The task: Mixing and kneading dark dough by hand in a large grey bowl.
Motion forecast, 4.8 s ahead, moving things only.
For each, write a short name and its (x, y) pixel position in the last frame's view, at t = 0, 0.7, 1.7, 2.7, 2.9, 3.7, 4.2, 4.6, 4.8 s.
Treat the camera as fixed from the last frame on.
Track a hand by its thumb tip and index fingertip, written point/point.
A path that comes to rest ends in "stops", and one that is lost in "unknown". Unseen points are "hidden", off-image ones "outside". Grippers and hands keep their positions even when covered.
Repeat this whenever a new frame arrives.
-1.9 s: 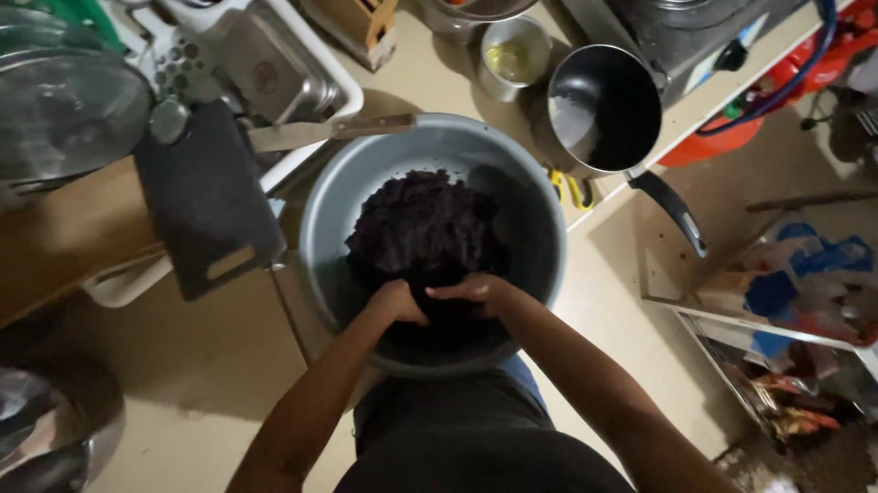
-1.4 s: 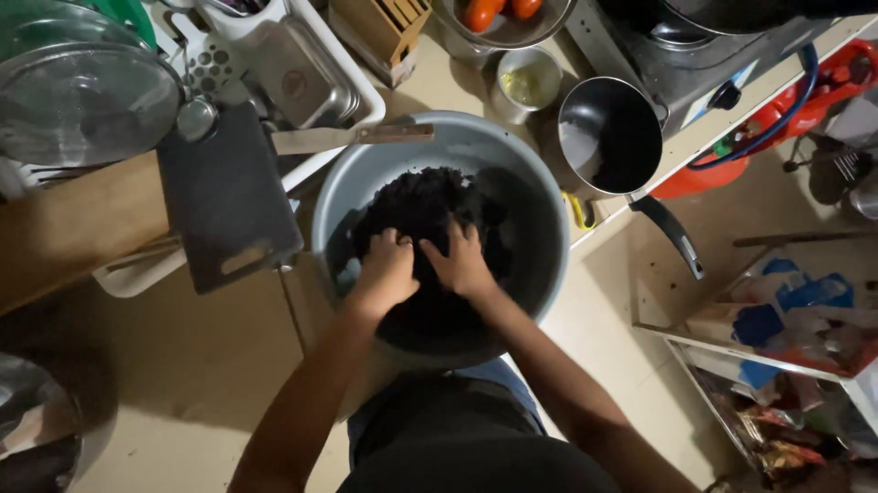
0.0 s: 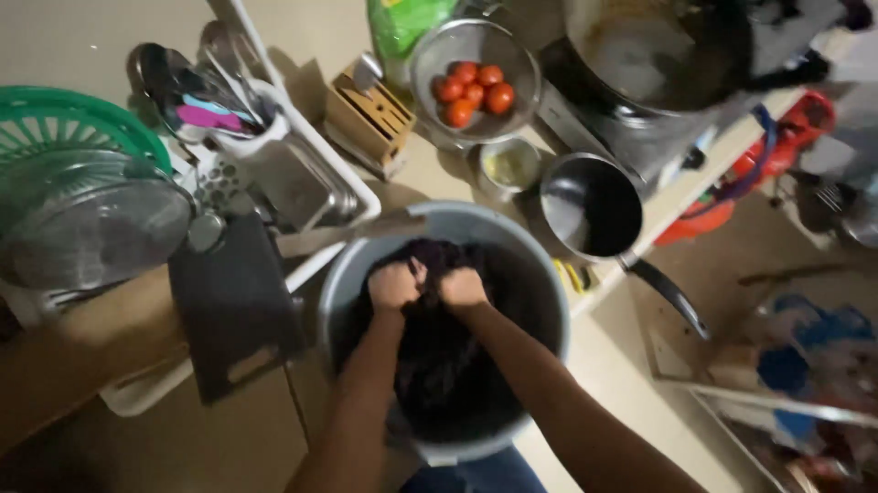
dark dough: (436, 329) (436, 305) (435, 302) (442, 300) (438, 322) (439, 339) (442, 334) (439, 330) (438, 321)
left hand: (419, 258)/(409, 265) (434, 369)/(401, 294) (415, 309)/(411, 314) (436, 263)/(413, 239) (428, 339)/(417, 297) (445, 317)/(435, 309) (435, 261)/(424, 276) (432, 349)/(417, 287) (433, 365)/(384, 329)
right hand: (440, 283)/(443, 280) (461, 338)/(452, 286) (454, 289)/(460, 289) (459, 230)/(435, 244) (467, 290)/(457, 297) (449, 335)/(443, 311) (450, 294)/(453, 293) (475, 348)/(466, 290) (476, 336)/(498, 293)

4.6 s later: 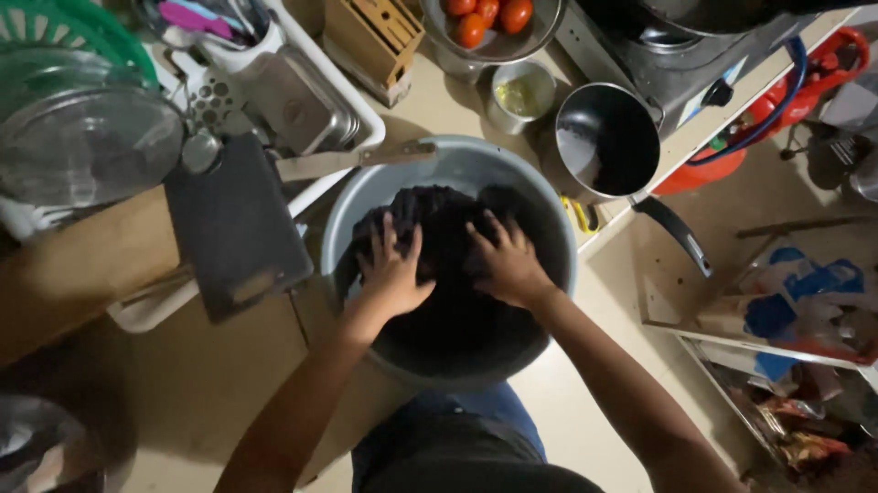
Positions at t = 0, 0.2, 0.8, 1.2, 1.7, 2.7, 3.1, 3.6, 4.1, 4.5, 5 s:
dark dough: (439, 267) (438, 258) (435, 253) (441, 255) (428, 252) (447, 255) (442, 246) (440, 239) (437, 242) (442, 251) (426, 256)
left hand: (432, 285)/(417, 222) (433, 302)/(383, 265) (415, 207)/(377, 216) (403, 188)/(398, 202) (446, 246)/(426, 220) (432, 195)/(422, 210) (433, 191)/(420, 209) (434, 267)/(384, 247) (392, 194)/(393, 220) (455, 287)/(437, 261) (449, 340)/(436, 302)
right hand: (475, 285)/(468, 226) (476, 274)/(500, 232) (447, 180)/(461, 202) (444, 190)/(432, 188) (431, 308)/(443, 238) (461, 238)/(458, 229) (457, 225)/(461, 226) (489, 204)/(502, 198) (429, 162)/(415, 168) (462, 293)/(453, 251) (443, 311)/(402, 256)

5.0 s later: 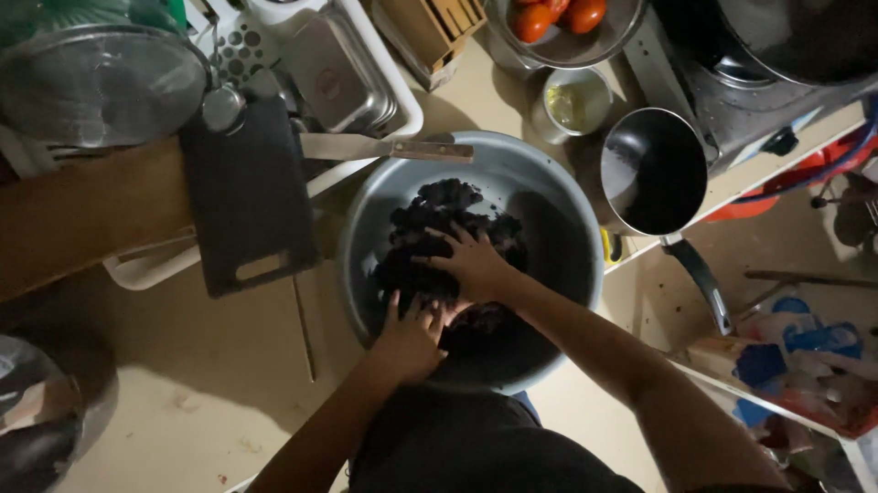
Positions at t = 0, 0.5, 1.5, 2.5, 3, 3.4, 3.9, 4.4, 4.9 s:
dark dough: (442, 263) (447, 257) (451, 242) (451, 259) (449, 258) (466, 264) (470, 241) stops
left hand: (449, 352)/(443, 310) (425, 297)/(424, 281) (431, 302)/(429, 270) (422, 282)/(403, 245) (417, 252)/(405, 229) (426, 310)/(455, 241) (453, 256)/(473, 229) (473, 212)/(466, 211) (433, 290)/(454, 211)
right hand: (449, 324)/(417, 260) (428, 254)/(426, 242) (443, 304)/(445, 295) (465, 324)/(494, 300) (439, 289)/(425, 290) (473, 334)/(501, 275) (487, 274)/(482, 234) (502, 234)/(504, 233) (487, 326)/(510, 254)

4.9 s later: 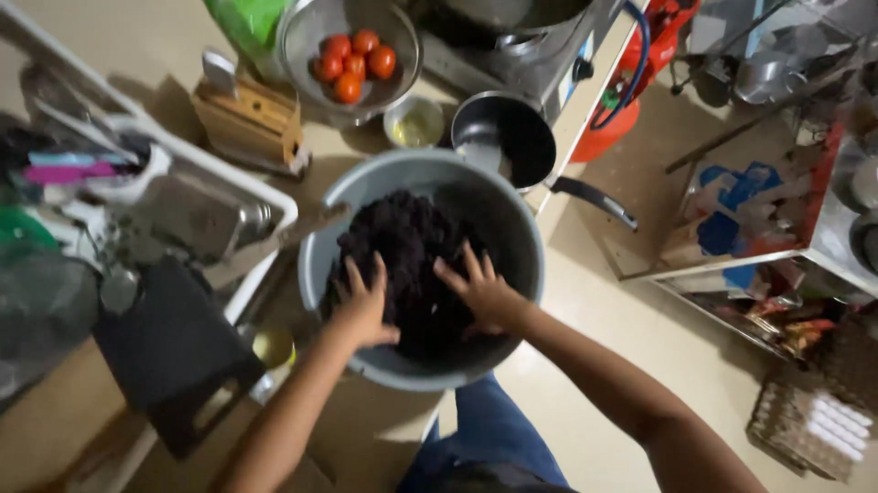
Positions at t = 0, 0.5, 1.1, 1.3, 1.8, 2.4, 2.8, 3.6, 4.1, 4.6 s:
left hand: (399, 327)/(376, 252) (381, 200)/(373, 202) (418, 325)/(414, 312) (418, 306)/(418, 288) (355, 242)/(332, 254) (365, 250)/(365, 257) (411, 337)/(404, 323) (419, 255)/(415, 284) (412, 270)/(414, 250) (356, 227)/(336, 233)
right hand: (461, 329)/(443, 259) (418, 183)/(406, 196) (419, 298)/(408, 255) (421, 290)/(403, 242) (455, 220)/(462, 239) (410, 218)/(394, 223) (437, 333)/(417, 286) (423, 286)/(433, 296) (416, 263)/(419, 269) (461, 202)/(457, 219)

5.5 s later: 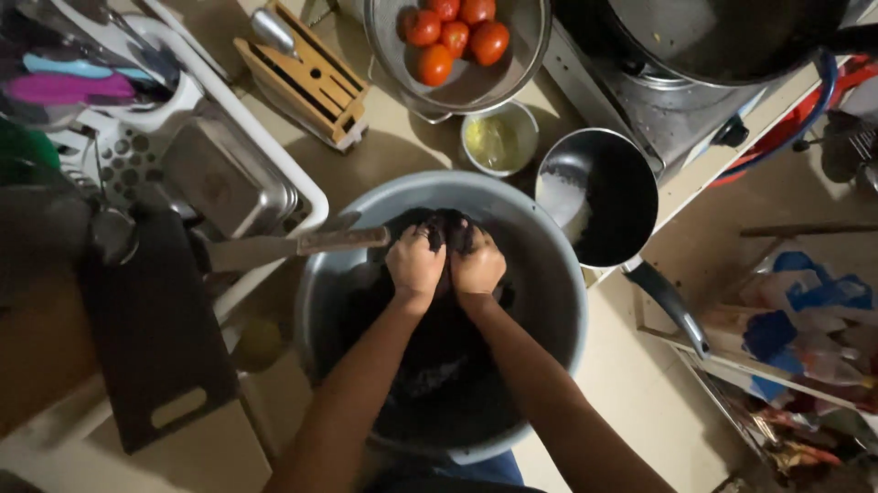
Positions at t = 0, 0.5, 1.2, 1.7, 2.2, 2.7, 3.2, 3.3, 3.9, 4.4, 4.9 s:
dark dough: (439, 301) (436, 291) (441, 293) (423, 304) (419, 296) (424, 328) (423, 324) (419, 340) (407, 332) (411, 326) (415, 303)
left hand: (439, 231)/(428, 232) (439, 269)/(420, 231) (422, 200)/(421, 202) (416, 375)/(404, 335) (408, 351)/(369, 266) (415, 414)/(378, 341) (407, 376)/(382, 339) (410, 380)/(382, 335) (400, 325)/(394, 281) (420, 325)/(399, 276) (423, 298)/(402, 248)
right hand: (460, 224)/(466, 231) (461, 273)/(473, 236) (478, 203)/(451, 211) (420, 343)/(402, 293) (414, 330)/(394, 277) (451, 390)/(505, 319) (430, 389)/(453, 347) (427, 396)/(452, 344) (391, 331)/(411, 291) (412, 287)/(415, 256) (417, 259)/(423, 235)

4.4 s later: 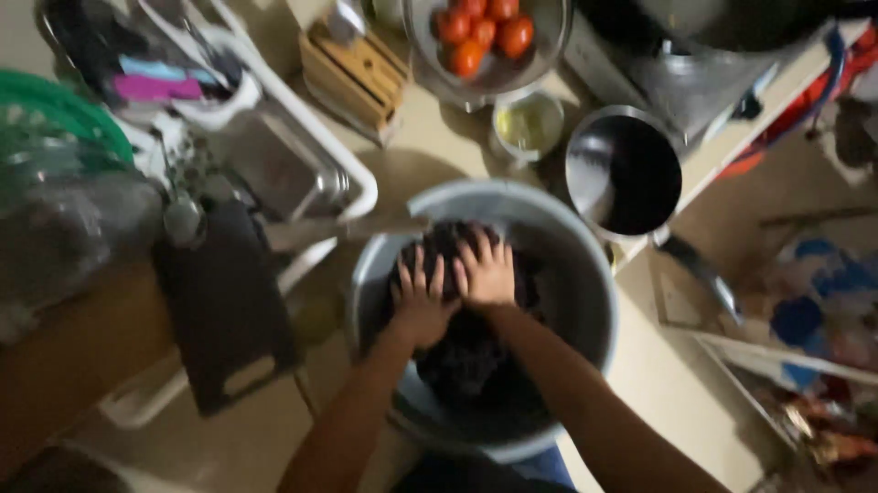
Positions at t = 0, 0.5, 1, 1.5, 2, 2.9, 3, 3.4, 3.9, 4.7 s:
dark dough: (456, 304) (458, 282) (461, 265) (463, 278) (461, 277) (473, 284) (472, 284) (468, 280) (461, 266) (465, 278)
left hand: (463, 304)/(442, 258) (465, 278)/(444, 230) (438, 355)/(435, 349) (447, 321)/(425, 276) (465, 271)/(452, 233) (472, 233)/(459, 234) (471, 228)/(458, 228) (446, 266)/(425, 237) (403, 257)/(400, 271) (429, 230)/(417, 237)
right hand: (456, 266)/(459, 235) (460, 238)/(465, 216) (478, 318)/(482, 329) (470, 249)/(469, 248) (464, 276)/(472, 227) (474, 252)/(479, 230) (476, 243)/(481, 220) (494, 266)/(518, 228) (524, 219)/(522, 221) (483, 264)/(476, 235)

